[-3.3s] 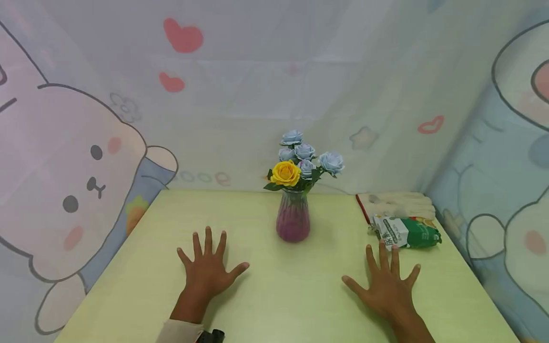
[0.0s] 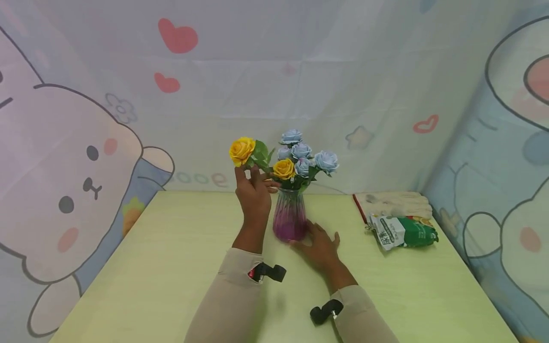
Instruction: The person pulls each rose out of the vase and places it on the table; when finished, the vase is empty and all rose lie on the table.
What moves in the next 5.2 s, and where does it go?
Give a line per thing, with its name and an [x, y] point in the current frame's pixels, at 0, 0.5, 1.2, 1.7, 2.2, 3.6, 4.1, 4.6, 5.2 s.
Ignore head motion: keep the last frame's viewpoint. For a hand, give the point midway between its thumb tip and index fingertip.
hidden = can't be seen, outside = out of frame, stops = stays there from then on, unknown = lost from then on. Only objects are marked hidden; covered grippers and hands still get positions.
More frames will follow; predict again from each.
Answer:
yellow rose: [243, 152] [242, 141] [198, 156] [176, 182] [170, 182] [264, 199] [267, 202] [270, 201] [272, 200]
left hand: [258, 163] [271, 171] [252, 167] [230, 174] [222, 184] [263, 224] [266, 226] [267, 227] [263, 206]

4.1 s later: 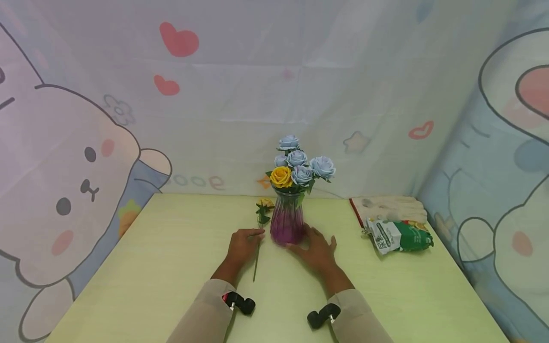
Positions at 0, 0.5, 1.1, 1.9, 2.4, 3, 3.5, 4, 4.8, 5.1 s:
yellow rose: [281, 177] [281, 177] [281, 177] [281, 177] [282, 176] [281, 169] [280, 174] [258, 158] [257, 153] [243, 149]
left hand: [263, 229] [264, 230] [261, 209] [277, 186] [279, 182] [279, 179] [280, 180] [264, 167] [262, 160] [258, 163]

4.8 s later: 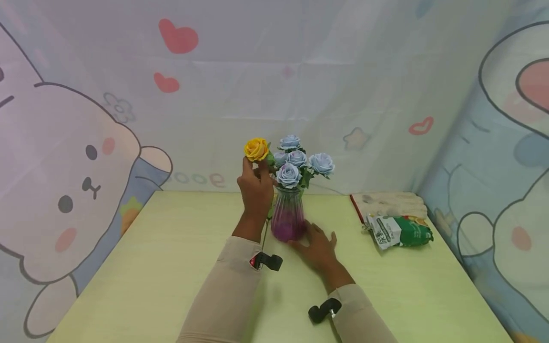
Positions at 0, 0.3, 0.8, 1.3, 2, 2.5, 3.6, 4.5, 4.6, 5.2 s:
yellow rose: [256, 150] [242, 147] [231, 142] [229, 141] [198, 149] [175, 154] [218, 156] [244, 185] [246, 188] [259, 199]
left hand: [262, 157] [257, 160] [262, 165] [266, 166] [248, 163] [228, 161] [236, 191] [247, 215] [249, 217] [252, 223]

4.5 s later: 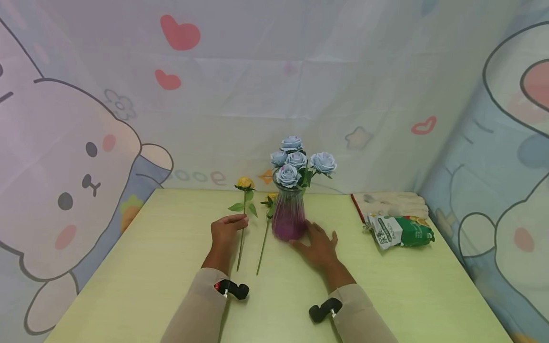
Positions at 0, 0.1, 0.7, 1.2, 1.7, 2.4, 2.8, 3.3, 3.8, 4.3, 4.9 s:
yellow rose: [244, 184] [247, 186] [259, 198] stops
light blue rose: [287, 175] [287, 175] [287, 175] [287, 175] [287, 175] [287, 175] [287, 175] [287, 175] [287, 175] [272, 163] [256, 153]
left hand: [248, 214] [249, 216] [252, 221] [253, 221] [255, 223] [257, 209] [268, 197] [281, 188] [285, 184] [272, 176] [265, 162]

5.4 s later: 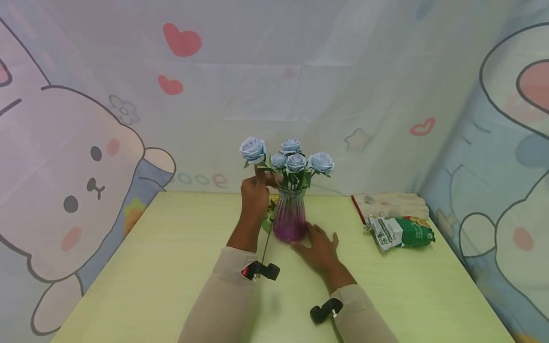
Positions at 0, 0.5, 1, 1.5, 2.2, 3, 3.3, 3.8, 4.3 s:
light blue rose: [253, 150] [230, 147] [229, 153] [222, 142] [206, 146] [184, 152] [202, 155] [225, 168] [236, 186]
left hand: [270, 173] [271, 174] [269, 174] [266, 171] [255, 166] [228, 171] [232, 182] [236, 201] [238, 215]

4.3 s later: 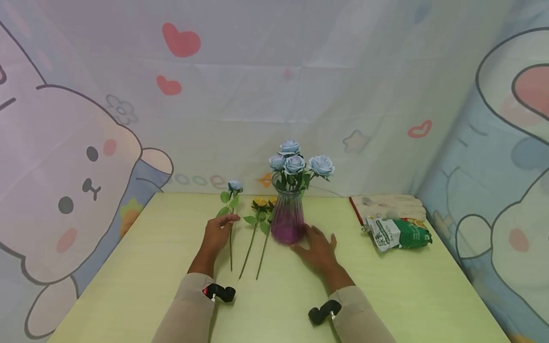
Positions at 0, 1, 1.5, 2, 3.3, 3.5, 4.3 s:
light blue rose: [235, 187] [242, 200] stops
left hand: [236, 216] [239, 225] [242, 224] [243, 221] [278, 195] [286, 195] [296, 190]

